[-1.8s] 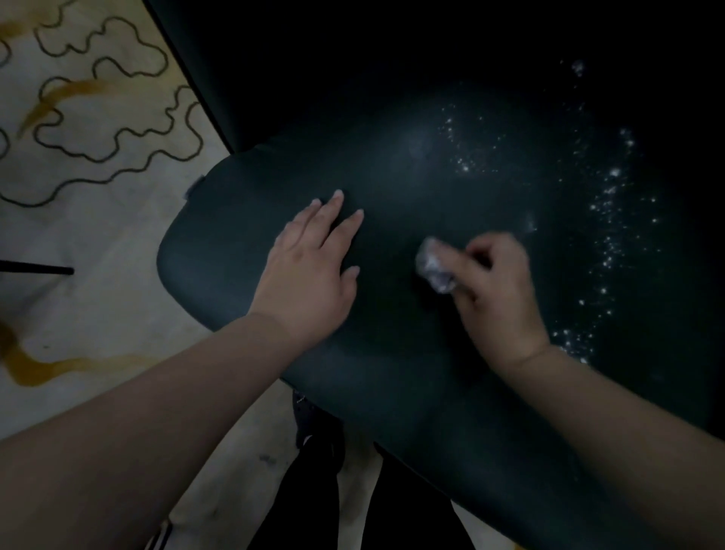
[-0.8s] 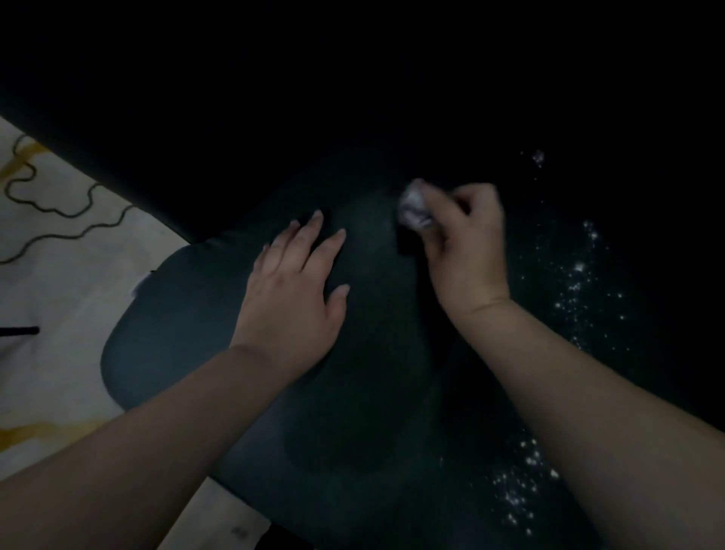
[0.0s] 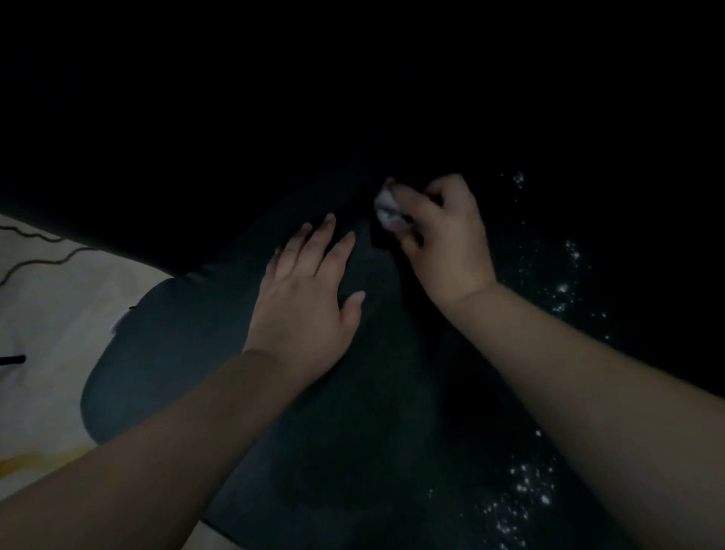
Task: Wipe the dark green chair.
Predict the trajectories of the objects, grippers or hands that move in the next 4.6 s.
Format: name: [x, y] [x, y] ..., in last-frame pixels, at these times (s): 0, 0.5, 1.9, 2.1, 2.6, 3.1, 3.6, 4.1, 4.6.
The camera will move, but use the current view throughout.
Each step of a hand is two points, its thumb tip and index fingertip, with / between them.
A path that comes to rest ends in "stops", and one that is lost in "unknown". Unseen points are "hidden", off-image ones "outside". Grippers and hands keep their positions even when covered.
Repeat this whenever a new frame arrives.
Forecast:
crumpled gray cloth: [390, 208] [459, 176] [572, 202] [541, 260] [520, 282] [490, 289] [566, 316] [636, 382] [540, 463]
left hand: [359, 292]/[344, 230] [414, 275]/[404, 217] [440, 269]/[433, 221] [438, 268]/[433, 221] [462, 298]/[464, 245] [434, 305]/[442, 250] [433, 337]/[442, 280] [444, 375]/[455, 315] [413, 411]/[435, 347]
right hand: [398, 222]/[400, 201] [469, 176]/[466, 158] [577, 216]/[576, 189] [530, 268]/[542, 261] [508, 303]/[506, 271] [487, 311]/[483, 277] [562, 331]/[564, 307] [621, 389]/[633, 370] [535, 455]/[539, 471]

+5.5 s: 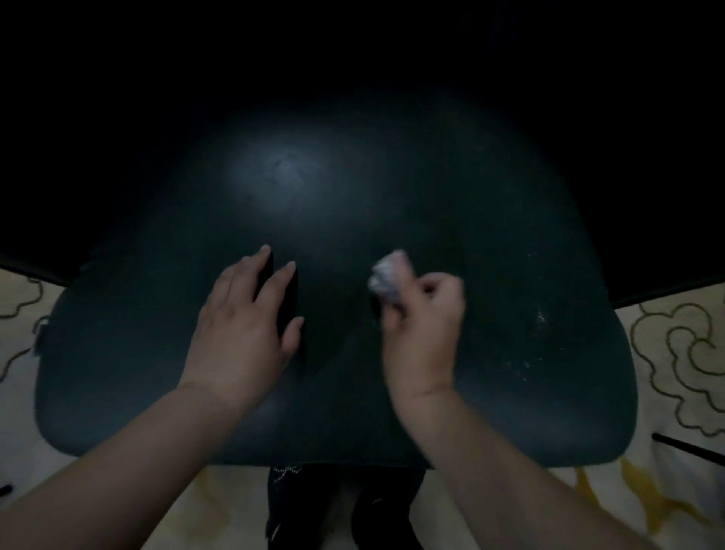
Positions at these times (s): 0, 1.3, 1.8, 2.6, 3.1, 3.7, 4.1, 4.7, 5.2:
crumpled gray cloth: [386, 278] [534, 312] [485, 260] [496, 141] [450, 235] [367, 287] [413, 266] [263, 272] [309, 324]
left hand: [295, 325]/[283, 268] [401, 323]/[399, 266] [421, 281]/[413, 228] [385, 241]/[379, 199] [351, 240]/[344, 201] [286, 270]/[280, 230] [258, 279]/[251, 238] [199, 280]/[185, 239] [200, 304]/[187, 261]
right hand: [384, 285]/[393, 287] [540, 323]/[551, 311] [496, 261]/[503, 271] [488, 153]/[489, 141] [443, 232]/[453, 247] [368, 299]/[362, 283] [416, 266]/[424, 268] [273, 274]/[262, 263] [333, 338]/[296, 310]

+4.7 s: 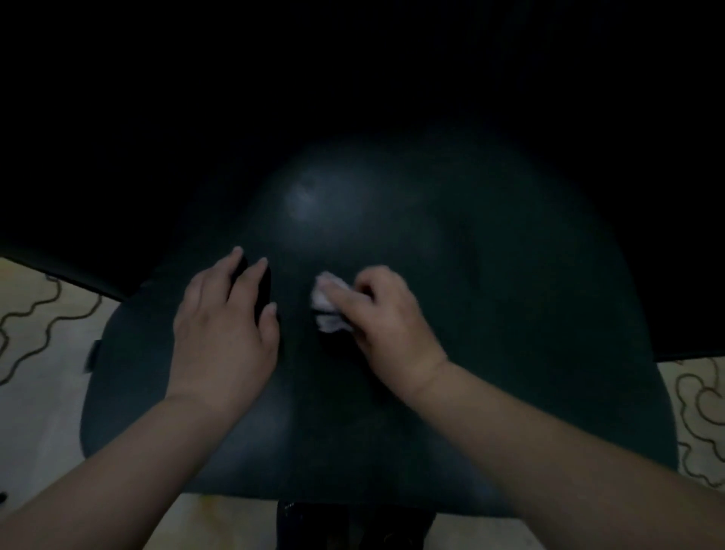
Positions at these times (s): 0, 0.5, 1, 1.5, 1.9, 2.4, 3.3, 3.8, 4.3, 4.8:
crumpled gray cloth: [328, 304] [369, 359] [590, 231] hidden hidden hidden hidden outside hidden outside
left hand: [266, 308]/[255, 265] [269, 334]/[258, 289] [122, 468]/[84, 291] unknown
right hand: [338, 307]/[328, 295] [392, 375]/[359, 345] [572, 259]/[588, 169] unknown

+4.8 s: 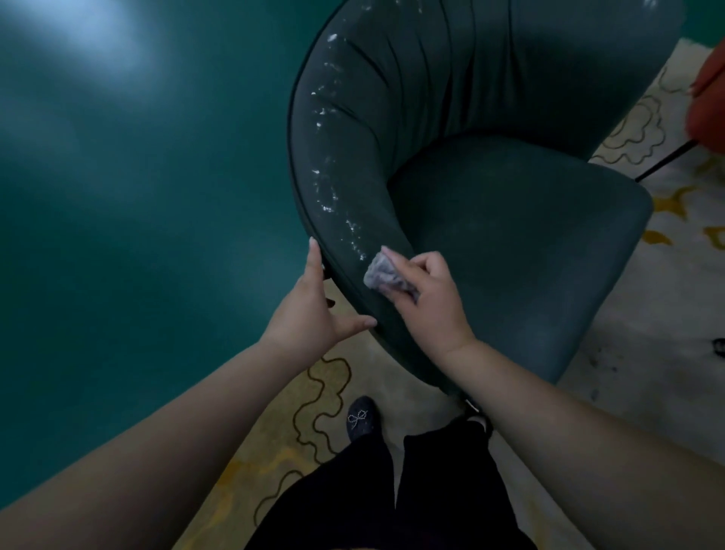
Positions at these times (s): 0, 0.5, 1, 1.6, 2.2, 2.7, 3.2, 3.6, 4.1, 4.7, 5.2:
crumpled gray cloth: [383, 273] [360, 239] [343, 234] [324, 211] [319, 182] [314, 143] [319, 73] [327, 49] [336, 47] [341, 33] outside
left hand: [379, 322]/[317, 229] [379, 312]/[307, 230] [365, 283]/[295, 207] [353, 262]/[289, 193] [335, 226]/[280, 160] [321, 189]/[274, 111] [323, 154]/[286, 85] [321, 129]/[300, 58] [327, 102]/[308, 38] [325, 79]/[324, 20] [325, 72]/[332, 19]
right hand: [386, 284]/[386, 242] [370, 251]/[359, 209] [363, 245]/[338, 203] [341, 210]/[311, 193] [342, 189]/[311, 163] [331, 153]/[304, 118] [335, 82]/[315, 52] [344, 60]/[323, 31] [354, 64]/[334, 23] [354, 42]/[339, 12] [368, 2]/outside

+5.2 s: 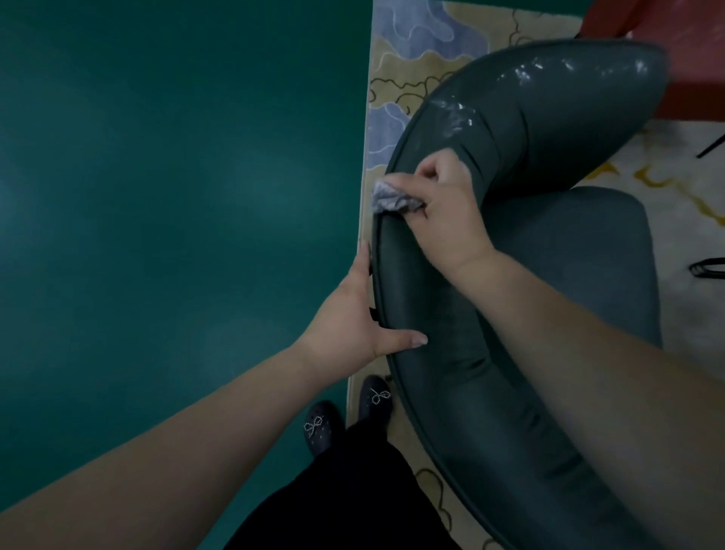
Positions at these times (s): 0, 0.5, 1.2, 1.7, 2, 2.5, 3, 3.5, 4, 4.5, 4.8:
crumpled gray cloth: [393, 197] [390, 230] [422, 154] [430, 179] [443, 138] [444, 127] [444, 106] [446, 73] [465, 91] [519, 88] [543, 56]
left hand: [426, 338]/[364, 236] [423, 305]/[363, 219] [431, 252]/[380, 166] [432, 211]/[408, 120] [432, 205]/[413, 114] [437, 177]/[414, 98] [441, 167]/[422, 129] [438, 175]/[422, 139] [454, 155]/[435, 108] [496, 114]/[470, 55] [500, 104]/[479, 46]
right hand: [408, 205]/[383, 187] [409, 235]/[380, 215] [432, 168]/[422, 131] [442, 193]/[432, 149] [451, 153]/[450, 116] [456, 138]/[449, 104] [451, 115]/[445, 91] [449, 69]/[440, 59] [470, 98]/[470, 72] [518, 99]/[529, 73] [539, 65]/[554, 43]

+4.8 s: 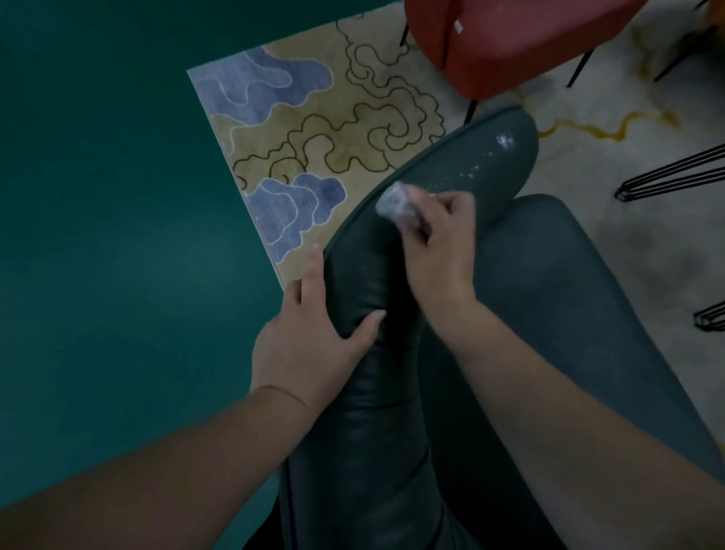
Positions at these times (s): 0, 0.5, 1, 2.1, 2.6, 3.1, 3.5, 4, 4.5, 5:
crumpled gray cloth: [397, 204] [353, 244] [389, 219] [483, 188] [538, 112] [497, 103] [472, 113] [410, 164] [409, 201] [389, 260]
left hand: [379, 313]/[315, 242] [377, 310]/[320, 239] [379, 315]/[307, 246] [411, 237]/[357, 199] [417, 217]/[370, 179] [417, 217]/[369, 179] [418, 218]/[369, 182] [420, 225]/[373, 186] [423, 231]/[375, 185] [394, 315]/[339, 224]
right hand: [398, 217]/[402, 186] [364, 251]/[353, 226] [398, 219]/[404, 207] [479, 196]/[491, 171] [536, 112]/[536, 113] [492, 106]/[500, 98] [469, 119]/[475, 103] [415, 169]/[412, 148] [424, 217]/[411, 177] [402, 278]/[392, 231]

